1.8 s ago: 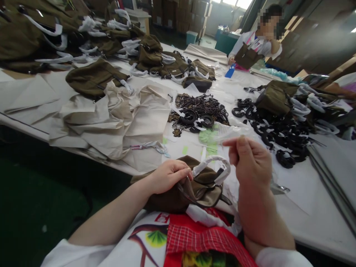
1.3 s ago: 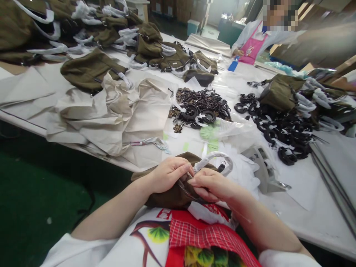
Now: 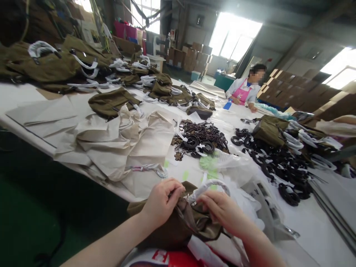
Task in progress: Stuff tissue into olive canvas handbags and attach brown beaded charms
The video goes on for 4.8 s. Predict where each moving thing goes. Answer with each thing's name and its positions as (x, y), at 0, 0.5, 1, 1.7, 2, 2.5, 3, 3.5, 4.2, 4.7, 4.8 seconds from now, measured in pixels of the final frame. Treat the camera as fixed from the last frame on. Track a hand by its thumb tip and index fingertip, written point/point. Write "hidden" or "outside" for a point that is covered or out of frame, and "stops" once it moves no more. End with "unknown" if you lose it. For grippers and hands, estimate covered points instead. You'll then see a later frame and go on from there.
olive canvas handbag with white-wrapped handles: (178, 221) (176, 222) (176, 208) (178, 223) (179, 228) (186, 223) (182, 224) (184, 225) (180, 228) (178, 220) (179, 217)
left hand: (184, 188)/(185, 196) (188, 176)/(190, 183) (186, 146)/(184, 144) (186, 198)/(189, 198) (184, 202)/(188, 200) (189, 198)/(189, 192) (199, 205)/(197, 206) (198, 205)/(198, 212) (198, 211)/(196, 220) stops
right hand: (201, 197)/(197, 209) (195, 202)/(191, 208) (208, 211)/(201, 218) (196, 203)/(196, 212) (191, 204)/(191, 212) (213, 209)/(210, 214) (209, 208)/(203, 201) (205, 212)/(200, 198) (200, 220)/(197, 193) (198, 218)/(193, 194) (198, 218)/(193, 193)

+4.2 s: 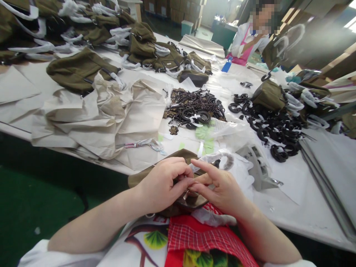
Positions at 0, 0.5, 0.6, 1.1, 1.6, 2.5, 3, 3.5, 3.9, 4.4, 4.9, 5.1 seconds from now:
olive canvas handbag with white-wrapped handles: (175, 193) (173, 187) (174, 184) (182, 186) (170, 188) (168, 171) (167, 162) (162, 148) stops
brown beaded charm with cord: hidden hidden hidden hidden hidden hidden (205, 107) (208, 96) (188, 163) (201, 167) (199, 175) (199, 177)
left hand: (190, 179)/(188, 186) (192, 177)/(189, 186) (191, 177)/(188, 187) (188, 167)/(183, 171) (177, 195)/(176, 184) (169, 155)/(164, 151) (155, 147)/(152, 150) (166, 147)/(174, 144) (194, 151)/(197, 155) (202, 179)/(201, 181) (200, 166)/(199, 163) (199, 165)/(197, 168)
right hand: (193, 186)/(189, 162) (191, 183)/(186, 163) (191, 184)/(186, 162) (210, 174)/(203, 162) (218, 181)/(208, 177) (201, 148)/(199, 150) (202, 105)/(202, 107) (211, 99)/(205, 97) (202, 205)/(195, 211) (203, 165)/(196, 163) (205, 166)/(196, 165) (205, 168)/(195, 167)

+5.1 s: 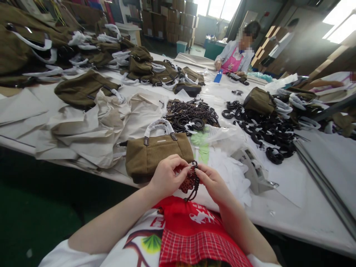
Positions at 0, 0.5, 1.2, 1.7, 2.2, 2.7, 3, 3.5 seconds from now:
olive canvas handbag with white-wrapped handles: (157, 155) (157, 155) (157, 155) (157, 155) (158, 161) (157, 164) (156, 168) (160, 168)
brown beaded charm with cord: (190, 180) (194, 181) (190, 181) (190, 175) (174, 164) (178, 162) (177, 164) (180, 164)
left hand: (190, 168)/(189, 171) (195, 172)/(190, 175) (192, 167)/(190, 165) (188, 153)/(186, 156) (179, 131)/(177, 129) (170, 136)/(167, 138) (172, 140)/(167, 144) (169, 144)/(166, 150)
right hand: (195, 171)/(187, 170) (199, 173)/(191, 167) (196, 168)/(190, 173) (192, 155)/(189, 162) (169, 146)/(168, 149) (174, 146)/(172, 149) (171, 144)/(170, 147) (178, 143)/(176, 147)

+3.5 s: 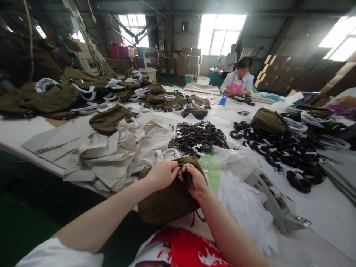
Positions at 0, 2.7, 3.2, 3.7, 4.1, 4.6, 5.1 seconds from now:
olive canvas handbag with white-wrapped handles: (169, 193) (291, 105) stops
olive canvas handbag with white-wrapped handles: (112, 119) (105, 92) (187, 156) (189, 194) (184, 199) (185, 202) (192, 202)
left hand: (178, 168)/(175, 174) (112, 79)/(118, 82) unknown

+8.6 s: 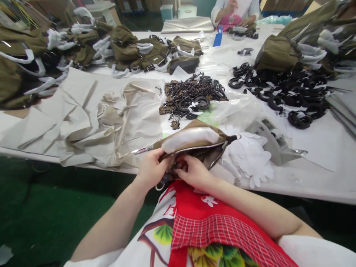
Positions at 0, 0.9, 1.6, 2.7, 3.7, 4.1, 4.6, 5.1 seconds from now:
olive canvas handbag with white-wrapped handles: (192, 152) (188, 148) (187, 146) (153, 169) (154, 167) (157, 167) (175, 164) (179, 158)
left hand: (172, 159)/(175, 156) (176, 150)/(175, 148) (172, 147)/(176, 143) (130, 156)/(130, 155) (129, 156)/(131, 154) (130, 158)/(131, 153) (163, 152)/(166, 144) (164, 152)/(166, 145)

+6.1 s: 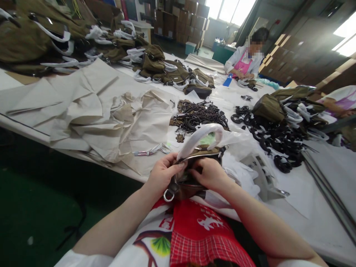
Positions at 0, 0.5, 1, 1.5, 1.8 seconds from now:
olive canvas handbag with white-wrapped handles: (195, 172) (194, 172) (194, 176) (193, 180) (193, 175)
left hand: (188, 165)/(187, 158) (187, 167)/(186, 160) (186, 170)/(185, 163) (185, 169)/(185, 163) (186, 172)/(182, 161)
right hand: (192, 171)/(192, 174) (196, 169)/(193, 173) (191, 188)/(190, 193) (182, 186)/(183, 193) (184, 187)/(183, 193)

